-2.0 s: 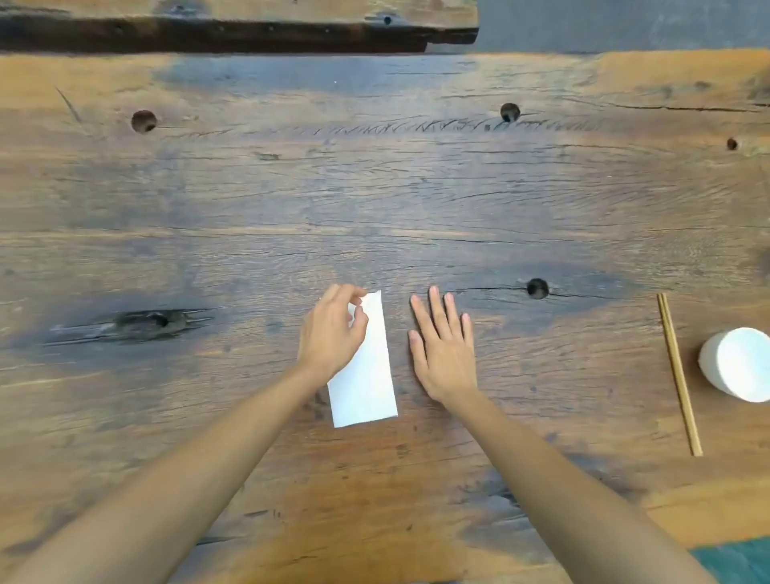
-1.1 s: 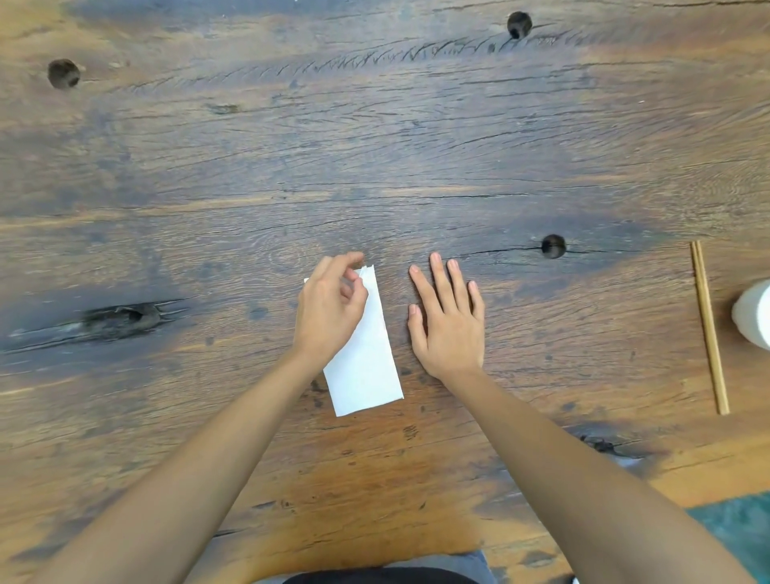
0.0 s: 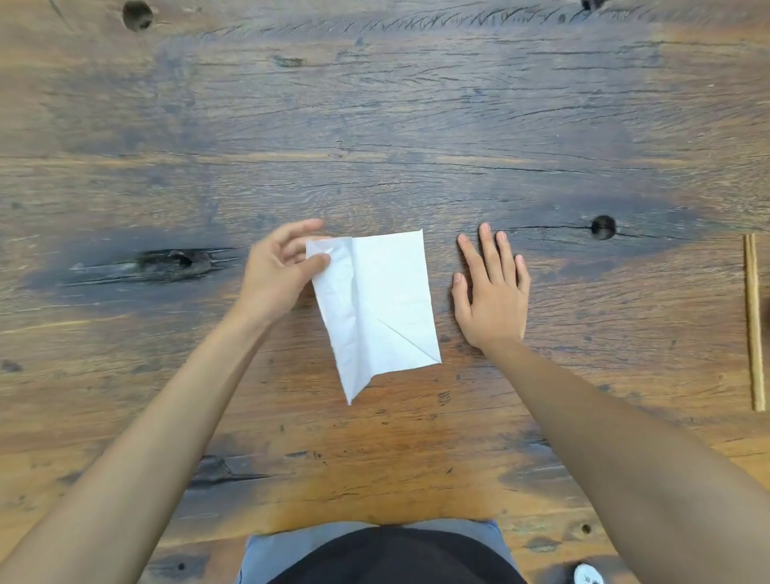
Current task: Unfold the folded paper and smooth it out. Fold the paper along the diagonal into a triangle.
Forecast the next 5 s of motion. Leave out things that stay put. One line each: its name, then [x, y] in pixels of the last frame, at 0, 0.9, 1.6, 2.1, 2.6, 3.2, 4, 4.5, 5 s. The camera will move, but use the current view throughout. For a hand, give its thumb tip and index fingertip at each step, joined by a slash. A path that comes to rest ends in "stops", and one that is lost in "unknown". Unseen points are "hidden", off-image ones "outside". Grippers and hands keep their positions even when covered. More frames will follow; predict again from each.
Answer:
white paper napkin: [375, 306] [357, 305] [359, 304] [359, 305] [359, 306] [362, 309] [399, 322] [396, 321] [393, 315]
left hand: [324, 261]/[320, 227] [356, 299]/[338, 252] [306, 276]/[282, 232] [299, 271]/[252, 235] [306, 271]/[270, 249] [298, 276]/[298, 269] [397, 342]/[399, 339] [416, 366]/[421, 359] [414, 367]/[417, 360]
right hand: [463, 273]/[468, 235] [370, 297]/[377, 252] [393, 285]/[411, 238] [454, 351]/[482, 304] [445, 358]/[482, 311] stops

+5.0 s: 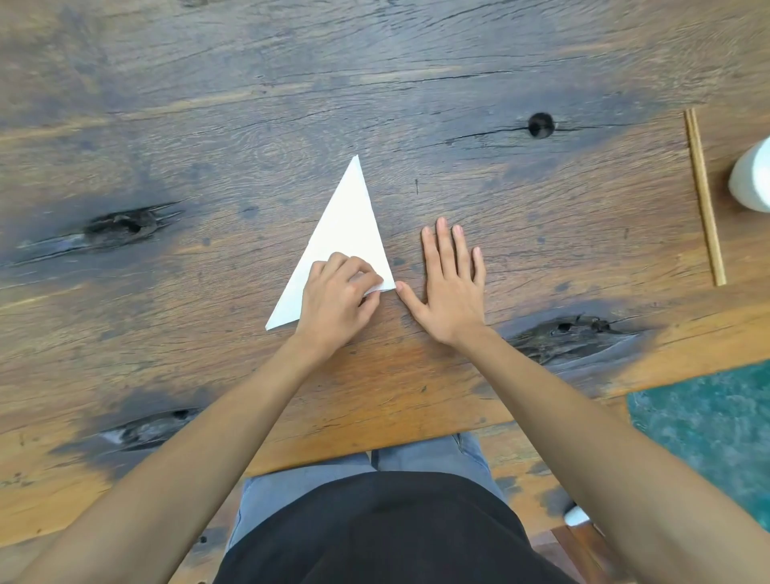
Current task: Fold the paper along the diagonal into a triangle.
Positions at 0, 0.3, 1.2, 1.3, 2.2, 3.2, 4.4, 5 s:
white paper napkin: [344, 246] [343, 246] [344, 246] [344, 246] [342, 257] [344, 252] [352, 161] [353, 182]
left hand: [372, 291]/[374, 285] [372, 290]/[375, 284] [375, 297]/[374, 286] [372, 297]/[373, 287] [268, 345]/[268, 300] [339, 347]/[344, 300] [340, 262]/[343, 217] [339, 264]/[344, 215]
right hand: [402, 280]/[433, 229] [415, 275]/[433, 229] [396, 281]/[432, 227] [396, 281]/[432, 227] [395, 284]/[431, 227] [358, 291]/[347, 247] [339, 205]/[314, 174] [395, 95]/[389, 50]

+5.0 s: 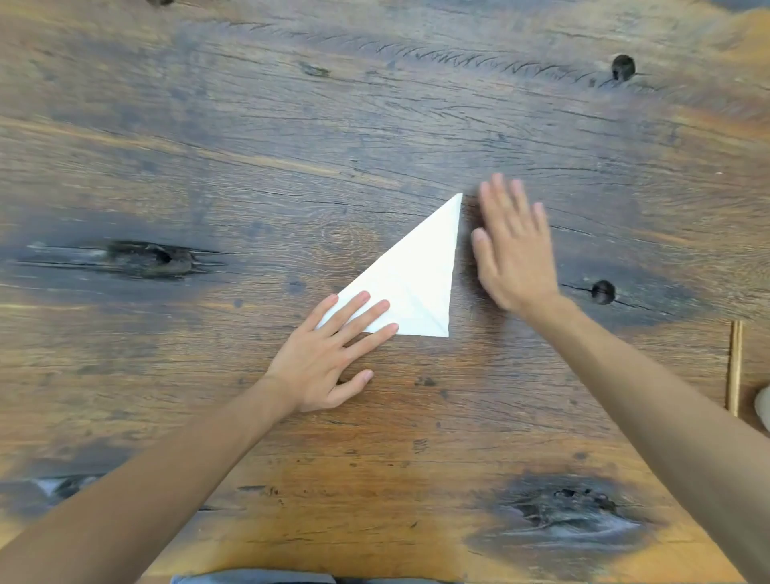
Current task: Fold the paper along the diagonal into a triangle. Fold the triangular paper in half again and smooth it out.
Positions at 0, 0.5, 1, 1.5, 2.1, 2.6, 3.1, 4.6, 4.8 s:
white paper napkin: [407, 283] [406, 284] [416, 288] [407, 287] [401, 290] [359, 306] [370, 306] stops
left hand: [369, 367]/[390, 320] [370, 370]/[389, 321] [364, 357]/[378, 305] [306, 351]/[323, 320] [306, 350]/[324, 319] [302, 335]/[303, 315] stops
right hand: [481, 228]/[488, 183] [444, 256]/[437, 217] [466, 235]/[476, 186] [455, 229]/[454, 187] [460, 229]/[453, 209] [378, 288]/[371, 281] [326, 322]/[319, 314] [331, 337]/[324, 328] [327, 339]/[323, 329]

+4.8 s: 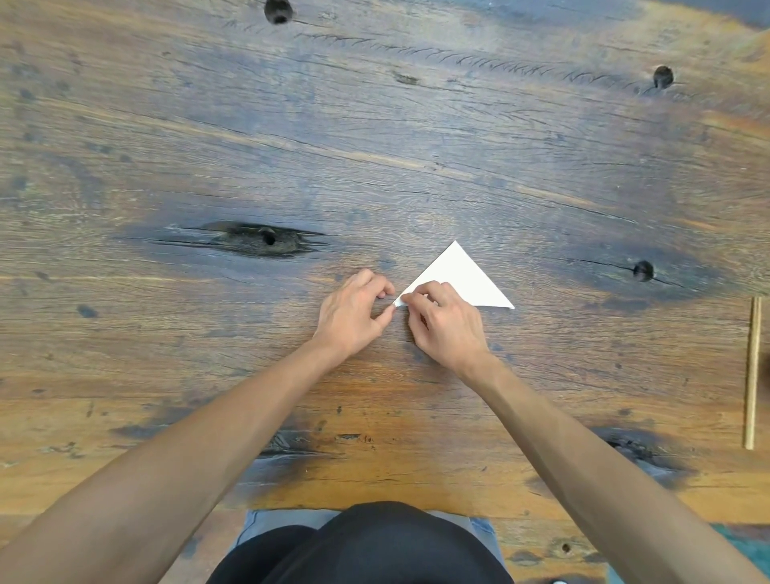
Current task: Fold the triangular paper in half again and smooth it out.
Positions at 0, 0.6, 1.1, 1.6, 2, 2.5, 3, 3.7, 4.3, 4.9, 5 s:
left hand: [392, 307]/[391, 292] [385, 337]/[392, 298] [390, 334]/[395, 298] [387, 334]/[391, 300] [387, 333]/[393, 298] [385, 334]/[392, 301] [386, 331]/[395, 300] [480, 308]/[484, 270] [406, 303]/[412, 262] [426, 320]/[426, 273] [427, 320]/[428, 275]
right hand: [414, 310]/[408, 301] [418, 313]/[409, 302] [418, 307]/[411, 287] [457, 300]/[463, 262] [544, 346]/[542, 311] [440, 285]/[445, 246] [513, 332]/[515, 294] [477, 329]/[483, 290] [478, 328]/[483, 289] [433, 299]/[433, 258] [434, 299]/[435, 258]

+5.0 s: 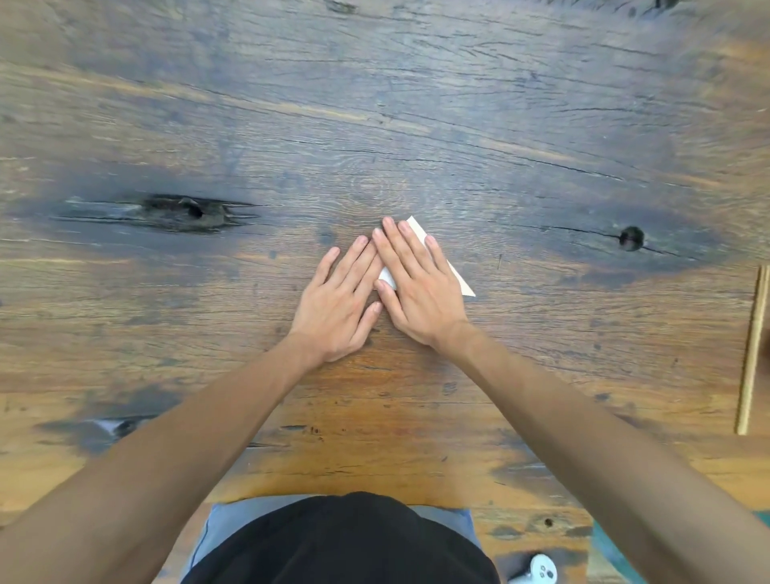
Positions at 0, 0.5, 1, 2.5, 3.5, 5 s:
white paper napkin: [410, 266] [410, 264] [413, 264] [424, 281] [558, 475] [711, 361]
left hand: [377, 301]/[377, 248] [377, 300]/[376, 248] [381, 272]/[370, 228] [404, 273]/[407, 269] [507, 452]/[501, 454] [715, 312]/[703, 314]
right hand: [383, 276]/[385, 229] [450, 309]/[456, 266] [463, 291]/[474, 250] [452, 294]/[447, 284] [623, 511]/[615, 510] [714, 382]/[705, 394]

